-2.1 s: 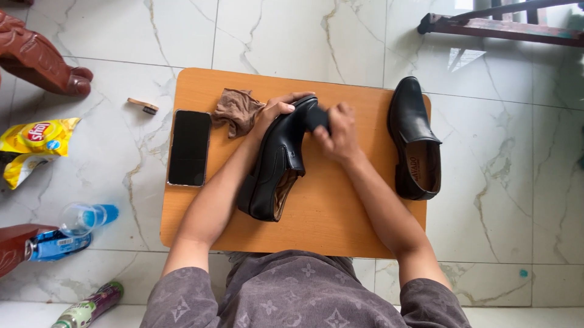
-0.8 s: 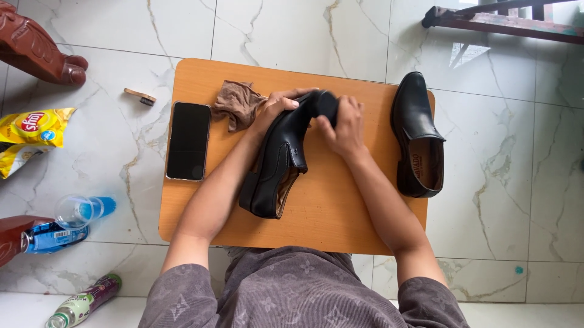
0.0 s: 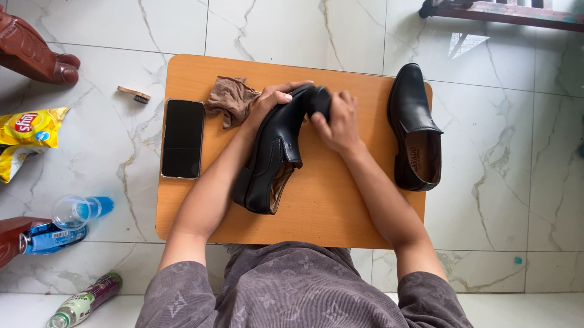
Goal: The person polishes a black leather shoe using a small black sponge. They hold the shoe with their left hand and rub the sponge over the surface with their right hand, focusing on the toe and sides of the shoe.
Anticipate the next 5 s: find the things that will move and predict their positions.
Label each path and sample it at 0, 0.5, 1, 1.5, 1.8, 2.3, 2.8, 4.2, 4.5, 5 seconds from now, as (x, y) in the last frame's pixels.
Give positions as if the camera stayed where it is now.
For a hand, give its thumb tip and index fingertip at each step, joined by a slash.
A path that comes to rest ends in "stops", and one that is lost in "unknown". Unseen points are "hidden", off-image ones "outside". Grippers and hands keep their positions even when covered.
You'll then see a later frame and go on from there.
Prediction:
black oval shoe brush: (318, 103) (307, 117) (317, 106) (303, 119) (303, 123) (322, 100) (320, 99) (326, 95) (326, 97) (324, 100)
right hand: (309, 115)/(324, 108) (298, 134)/(316, 118) (310, 117)/(322, 108) (295, 135)/(311, 115) (295, 140)/(311, 118) (313, 111)/(328, 85) (316, 113)/(331, 78) (321, 108)/(330, 77) (321, 107)/(329, 79) (324, 106)/(326, 81)

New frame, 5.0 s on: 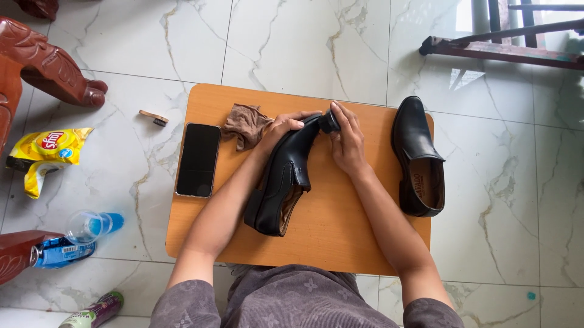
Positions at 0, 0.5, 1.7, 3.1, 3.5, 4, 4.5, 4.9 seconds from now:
black leather loafer: (283, 175) (283, 177) (286, 180) (301, 167) (298, 167) (302, 161) (298, 165) (295, 172)
black oval shoe brush: (329, 122) (328, 121) (338, 120) (328, 121) (327, 136) (334, 129) (327, 143) (322, 147)
left hand: (301, 124)/(319, 111) (302, 125)/(319, 113) (307, 127)/(321, 119) (301, 115)/(318, 99) (313, 139)/(319, 108) (308, 128)/(312, 103) (311, 124)/(313, 110) (314, 123)/(307, 122)
right hand: (330, 128)/(332, 105) (320, 143)/(334, 105) (327, 132)/(344, 113) (322, 136)/(339, 116) (310, 158)/(333, 125) (319, 141)/(340, 123) (311, 158)/(338, 148) (309, 164)/(333, 150)

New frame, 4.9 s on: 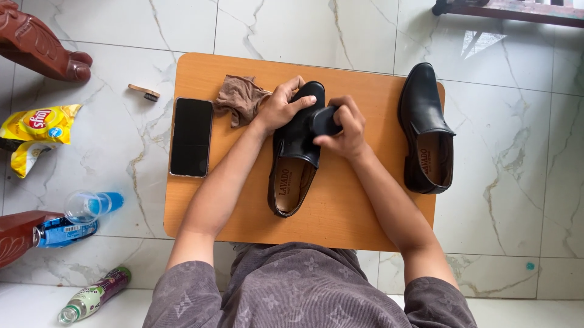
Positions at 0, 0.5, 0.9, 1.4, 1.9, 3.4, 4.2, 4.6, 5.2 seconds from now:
black oval shoe brush: (325, 121) (341, 99) (330, 117) (337, 95) (331, 113) (328, 124) (331, 113) (329, 120) (333, 110)
left hand: (316, 95)/(308, 94) (317, 100)/(312, 97) (313, 100)/(307, 95) (315, 96)/(310, 95) (313, 95)/(309, 94) (303, 87)/(299, 87) (308, 88)/(304, 87) (310, 91)/(307, 88) (313, 96)/(311, 92)
right hand: (311, 140)/(337, 125) (331, 107)/(355, 108) (323, 130)/(341, 120) (331, 101)/(344, 81) (318, 124)/(330, 96) (324, 141)/(324, 106) (328, 131)/(332, 97) (325, 142)/(328, 103) (332, 124)/(334, 94)

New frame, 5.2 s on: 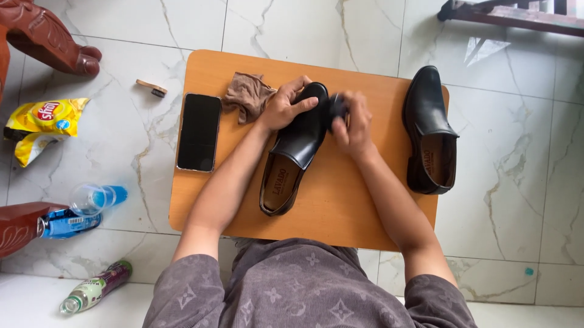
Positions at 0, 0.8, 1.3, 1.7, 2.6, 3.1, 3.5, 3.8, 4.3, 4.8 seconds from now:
black leather loafer: (296, 149) (296, 143) (311, 136) (324, 144) (320, 99) (317, 95) (322, 89) (321, 93) (321, 94) (321, 84)
black oval shoe brush: (336, 111) (330, 120) (336, 106) (366, 95) (348, 99) (337, 112) (350, 95) (336, 125) (336, 116) (347, 100)
left hand: (316, 98)/(315, 94) (306, 87)/(303, 86) (307, 96)/(289, 71) (333, 165)/(347, 99) (313, 93)/(321, 70) (310, 94)/(315, 70) (311, 93)/(314, 67) (308, 96)/(317, 70) (306, 96)/(316, 70) (299, 92)/(309, 62)
right hand: (335, 125)/(337, 96) (329, 137)/(329, 104) (338, 106)/(341, 90) (383, 91)/(361, 92) (339, 104)/(360, 89) (324, 126)/(330, 108) (360, 89)/(347, 80) (334, 129)/(338, 126) (336, 116)/(333, 114) (353, 94)/(348, 105)

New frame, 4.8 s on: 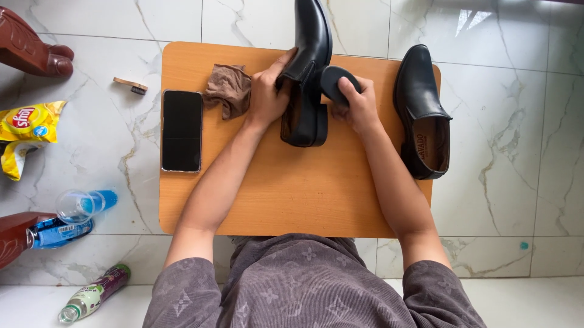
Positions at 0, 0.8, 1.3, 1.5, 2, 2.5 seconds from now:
black leather loafer: (308, 69) (300, 57) (302, 68) (307, 77) stops
black oval shoe brush: (337, 85) (331, 102) (326, 97) (322, 113) (325, 102) (335, 79)
left hand: (286, 79)/(294, 46) (278, 67)/(278, 42) (281, 72)/(287, 46) (290, 75)/(297, 53) (294, 78)/(301, 55) (295, 80)/(302, 59)
right hand: (342, 79)/(338, 90) (335, 99)/(325, 92) (332, 90)/(330, 97) (322, 113)/(324, 112) (332, 98)/(334, 108) (348, 70)/(338, 86)

